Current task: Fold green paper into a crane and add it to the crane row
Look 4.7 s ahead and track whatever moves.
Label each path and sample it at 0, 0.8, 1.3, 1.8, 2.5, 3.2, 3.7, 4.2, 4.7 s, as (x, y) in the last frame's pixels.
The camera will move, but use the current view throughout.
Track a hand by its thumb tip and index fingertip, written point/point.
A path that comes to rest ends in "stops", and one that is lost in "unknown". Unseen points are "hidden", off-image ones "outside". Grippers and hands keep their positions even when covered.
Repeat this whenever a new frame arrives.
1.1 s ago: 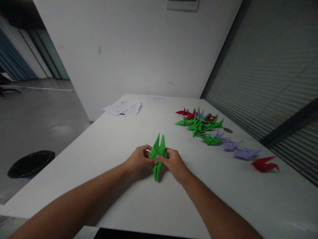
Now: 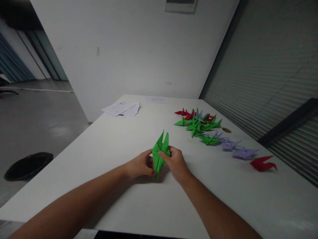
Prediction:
green folded paper: (160, 154) (162, 152) (163, 151) (160, 148) (150, 151) (151, 154) (152, 157) (155, 157) (164, 147)
left hand: (158, 177)/(162, 155) (161, 174)/(158, 162) (156, 157)/(151, 154) (161, 161)/(164, 154) (153, 150)/(151, 149) (154, 155)/(150, 149) (156, 159)/(151, 150) (159, 163)/(154, 150) (160, 166)/(156, 156)
right hand: (158, 151)/(159, 150) (160, 150)/(160, 149) (161, 150)/(162, 149) (157, 157)/(162, 158) (157, 158)/(155, 152) (156, 154)/(156, 156) (153, 157)/(156, 156) (156, 153)/(157, 155) (165, 146)/(167, 147)

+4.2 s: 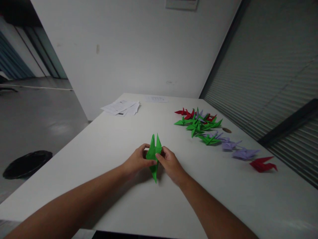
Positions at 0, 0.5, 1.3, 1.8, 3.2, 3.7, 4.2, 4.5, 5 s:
green folded paper: (154, 157) (164, 147) (164, 146) (164, 146) (158, 155) (157, 159) (154, 160) (154, 160) (152, 156)
left hand: (158, 163)/(154, 150) (160, 167)/(156, 156) (158, 161)/(158, 161) (160, 163)/(150, 157) (152, 151)/(152, 146) (152, 161)/(153, 158) (156, 162)/(151, 153) (156, 162)/(151, 142) (156, 157)/(149, 144)
right hand: (155, 153)/(156, 155) (165, 146)/(166, 147) (164, 147)/(166, 147) (165, 146)/(166, 148) (159, 151)/(163, 154) (156, 154)/(162, 157) (154, 158)/(160, 160) (153, 157)/(159, 160) (150, 160)/(152, 166)

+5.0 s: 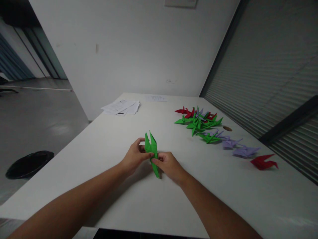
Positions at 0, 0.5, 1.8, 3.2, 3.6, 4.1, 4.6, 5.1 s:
left hand: (156, 155)/(149, 142) (153, 150)/(146, 141) (157, 158)/(152, 151) (154, 159)/(156, 157) (152, 164)/(156, 156) (154, 160)/(153, 157) (155, 155)/(147, 147) (154, 153)/(146, 146)
right hand: (150, 159)/(152, 165) (149, 164)/(152, 168) (155, 153)/(157, 155) (159, 147)/(162, 153) (160, 147)/(162, 152) (158, 151)/(160, 155) (154, 156)/(158, 158) (155, 155)/(159, 159)

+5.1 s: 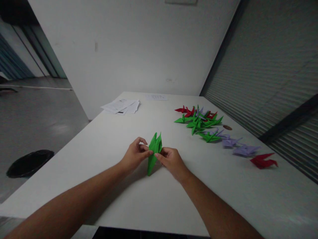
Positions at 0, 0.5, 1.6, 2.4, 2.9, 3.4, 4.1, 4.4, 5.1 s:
left hand: (154, 152)/(146, 145) (155, 152)/(145, 149) (155, 153)/(155, 152) (154, 150)/(153, 150) (154, 153)/(154, 153) (157, 156)/(156, 152) (156, 151)/(150, 153) (153, 150)/(148, 151) (155, 151)/(148, 145)
right hand: (155, 154)/(159, 158) (155, 154)/(159, 159) (155, 158)/(153, 160) (156, 157)/(152, 154) (157, 151)/(161, 154) (156, 154)/(162, 150) (153, 162)/(157, 155) (152, 161)/(155, 157) (156, 155)/(157, 154)

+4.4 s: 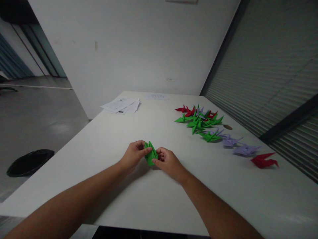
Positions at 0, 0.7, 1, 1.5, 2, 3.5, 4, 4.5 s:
green folded paper: (151, 155) (152, 148) (153, 148) (156, 149) (156, 150) (157, 149) (156, 152) (155, 157)
left hand: (153, 149)/(148, 151) (154, 151)/(147, 145) (154, 151)/(148, 144) (155, 154)/(150, 148) (156, 155)/(150, 150) (155, 155)/(154, 151) (155, 154)/(152, 154) (156, 156)/(152, 157)
right hand: (151, 161)/(155, 157) (155, 155)/(157, 154) (156, 156)/(157, 154) (154, 156)/(156, 155) (153, 157)/(157, 155) (154, 155)/(161, 149) (155, 154)/(160, 156) (154, 154)/(159, 157)

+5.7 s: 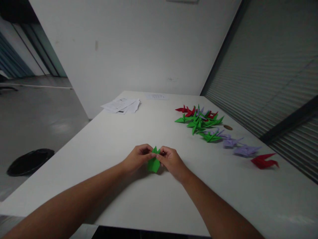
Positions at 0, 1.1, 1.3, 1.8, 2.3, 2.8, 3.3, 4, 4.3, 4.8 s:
green folded paper: (155, 161) (155, 149) (155, 148) (155, 148) (154, 150) (154, 150) (155, 149) (155, 152) stops
left hand: (157, 155)/(153, 155) (155, 153)/(146, 150) (155, 152)/(147, 150) (153, 152)/(151, 151) (153, 151)/(152, 152) (155, 155)/(149, 146) (156, 155)/(155, 147) (154, 152)/(153, 154) (154, 153)/(151, 157) (155, 154)/(153, 154)
right hand: (154, 155)/(160, 158) (154, 155)/(157, 155) (154, 155)/(158, 154) (157, 152)/(159, 150) (158, 154)/(158, 154) (157, 153)/(159, 147) (156, 155)/(156, 145) (157, 152)/(157, 156) (156, 152)/(158, 157) (156, 153)/(159, 159)

